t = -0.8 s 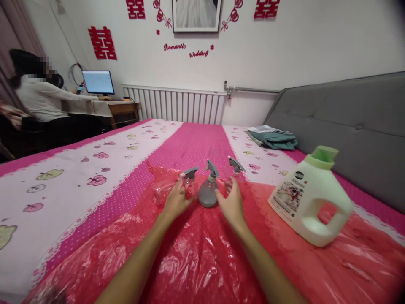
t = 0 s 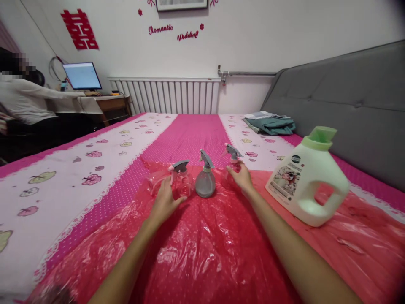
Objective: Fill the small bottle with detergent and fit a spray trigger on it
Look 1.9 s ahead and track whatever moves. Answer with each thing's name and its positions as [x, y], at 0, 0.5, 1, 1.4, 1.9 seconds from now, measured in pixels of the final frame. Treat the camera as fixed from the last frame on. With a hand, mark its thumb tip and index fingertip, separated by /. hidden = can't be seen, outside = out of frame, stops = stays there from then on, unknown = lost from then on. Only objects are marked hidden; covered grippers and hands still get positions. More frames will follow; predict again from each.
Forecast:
clear pink spray bottle: [234, 171] [225, 220] [235, 211] [236, 213] [241, 215]
left hand: [186, 195]/[178, 174] [169, 217]/[170, 209] [169, 219]/[169, 211] [194, 213]/[198, 201] [234, 207]/[235, 185]
right hand: [229, 161]/[232, 160] [228, 215]/[225, 199] [237, 211]/[234, 199] [238, 210]/[229, 194] [225, 227]/[219, 198]

